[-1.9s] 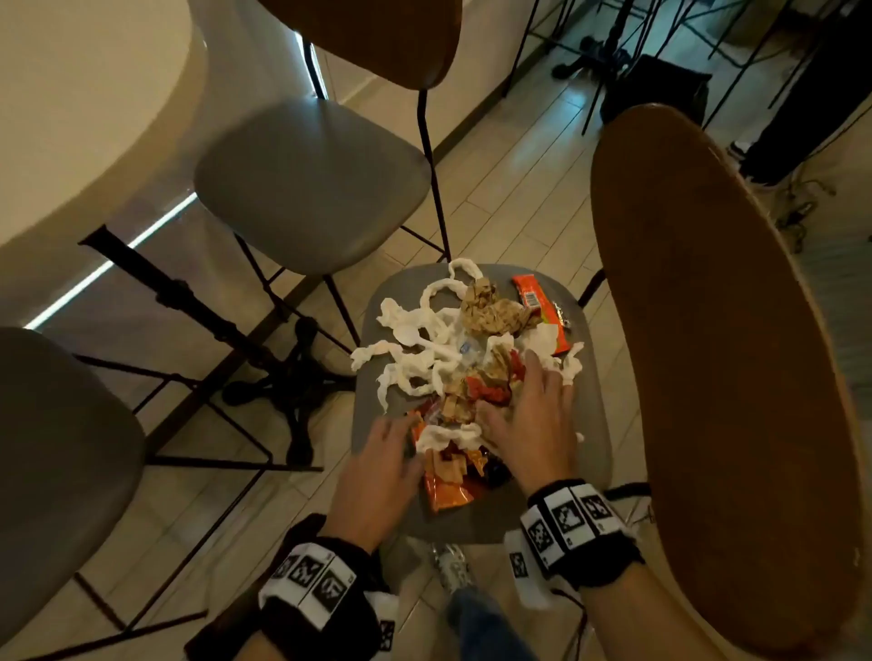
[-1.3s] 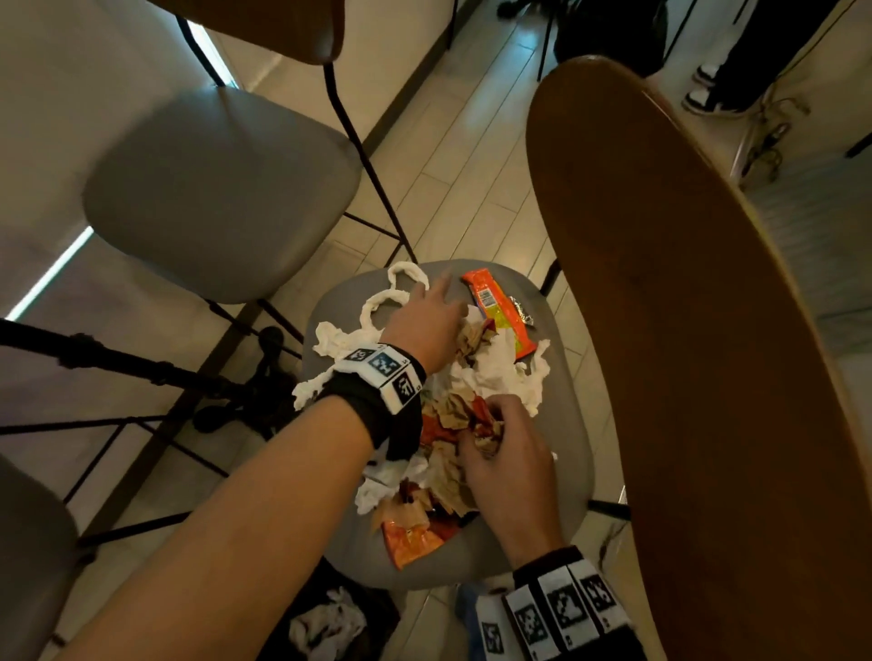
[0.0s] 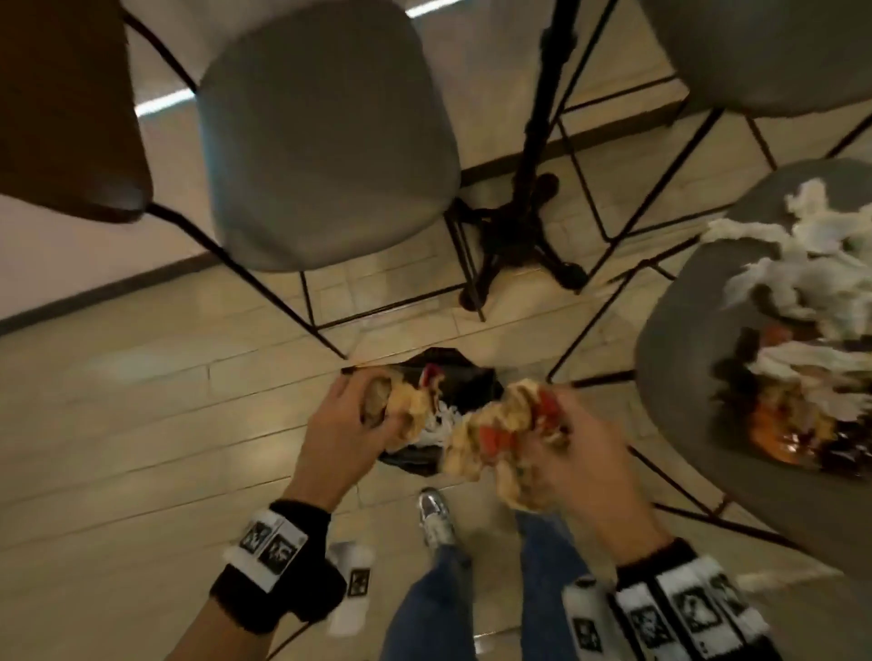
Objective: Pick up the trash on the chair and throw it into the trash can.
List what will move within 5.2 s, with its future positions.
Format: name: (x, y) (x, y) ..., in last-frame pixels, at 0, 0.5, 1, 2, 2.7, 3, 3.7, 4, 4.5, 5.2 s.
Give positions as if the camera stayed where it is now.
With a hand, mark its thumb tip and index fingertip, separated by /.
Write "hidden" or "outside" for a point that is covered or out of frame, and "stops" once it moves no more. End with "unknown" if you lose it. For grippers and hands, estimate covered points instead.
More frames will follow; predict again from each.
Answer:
crumpled brown and red paper: (504, 436) (421, 413) hidden hidden hidden hidden hidden hidden hidden hidden
white tissue bunch with clear plastic wrapper: (804, 259) (804, 259) (804, 259) outside (828, 268) (446, 361) (394, 413) (394, 409) hidden hidden
small twisted white tissue: (811, 365) (811, 365) (811, 365) outside outside (487, 435) (432, 446) hidden hidden hidden
orange and black snack bag: (804, 416) (804, 416) (804, 416) (804, 416) (804, 416) (804, 416) (804, 416) (804, 416) (804, 416) (842, 392)
left hand: (401, 420)/(390, 382) (380, 431)/(368, 414) (554, 438)/(560, 427) outside (705, 300)/(762, 256) (390, 410)/(411, 372) (389, 440)/(383, 417) (386, 471)/(383, 460) (635, 409)/(650, 363) (780, 395)/(808, 352)
right hand: (507, 434)/(515, 401) (428, 450)/(429, 421) (707, 437)/(705, 427) outside outside (483, 432)/(485, 425) (439, 440)/(432, 430) (445, 452)/(440, 447) (774, 431)/(783, 416) outside

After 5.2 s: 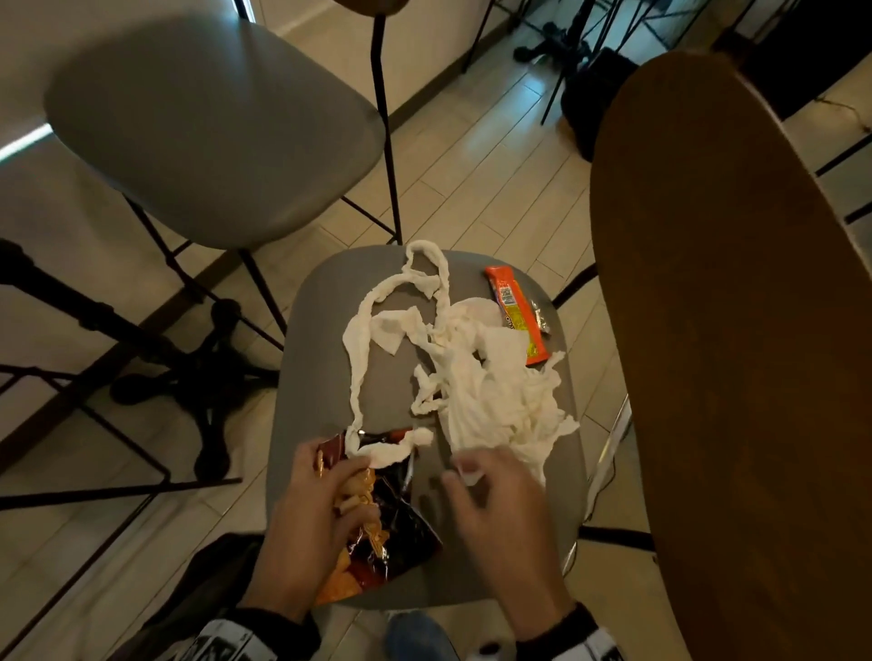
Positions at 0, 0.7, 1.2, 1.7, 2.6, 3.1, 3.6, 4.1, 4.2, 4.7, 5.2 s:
orange and black snack bag: (375, 518) (327, 615) outside outside outside outside stops
large white tissue with twisted tail: (477, 375) (429, 412) (238, 647) outside (208, 652) (230, 639) stops
narrow orange wrapper: (518, 312) (518, 312) (518, 312) (518, 312) (518, 312) (518, 312) (509, 299) (520, 318) (521, 324) (487, 353) outside
torn white tissue scrap: (556, 402) (556, 402) (556, 402) (556, 402) (556, 402) (556, 402) (556, 402) (556, 402) (475, 417) (410, 450) outside
left hand: (374, 513)/(372, 456) (324, 617)/(334, 542) unknown
right hand: (445, 465)/(453, 443) (446, 444)/(440, 420) outside outside outside outside (488, 335)/(520, 307) (526, 337)/(517, 320) (530, 337)/(522, 320) (495, 373)/(490, 352) outside

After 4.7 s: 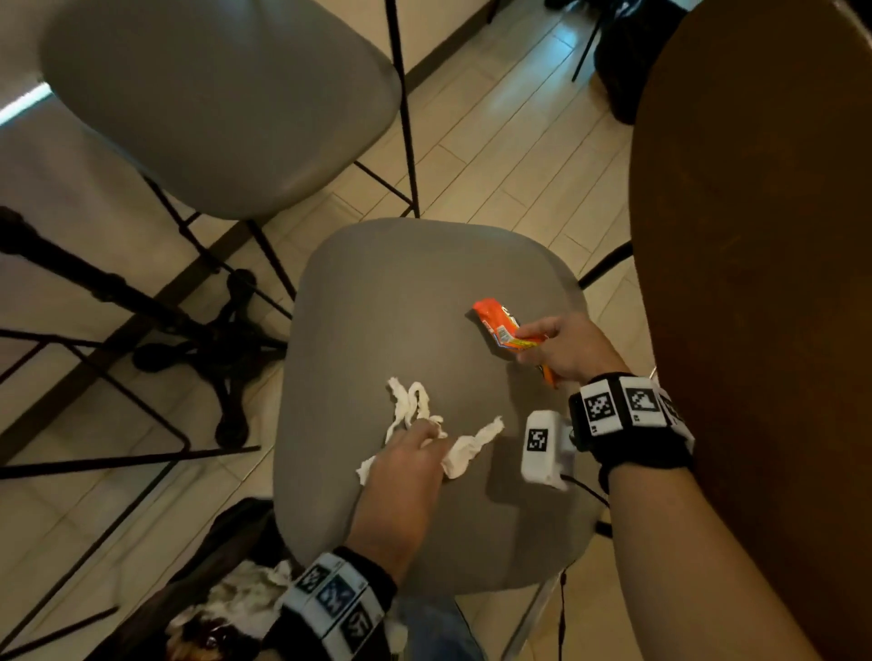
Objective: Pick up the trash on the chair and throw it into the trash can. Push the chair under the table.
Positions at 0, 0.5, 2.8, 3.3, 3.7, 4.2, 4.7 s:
narrow orange wrapper: (510, 335) (167, 640) (275, 646) (275, 646) (275, 646) (275, 646) hidden
torn white tissue scrap: (425, 433) outside outside outside outside outside hidden
gray chair with wooden backrest: (470, 402) (470, 402) (470, 402) (470, 402) (462, 380) (420, 445) (300, 458)
left hand: (440, 474)/(453, 458) outside unknown
right hand: (518, 359)/(513, 335) outside unknown

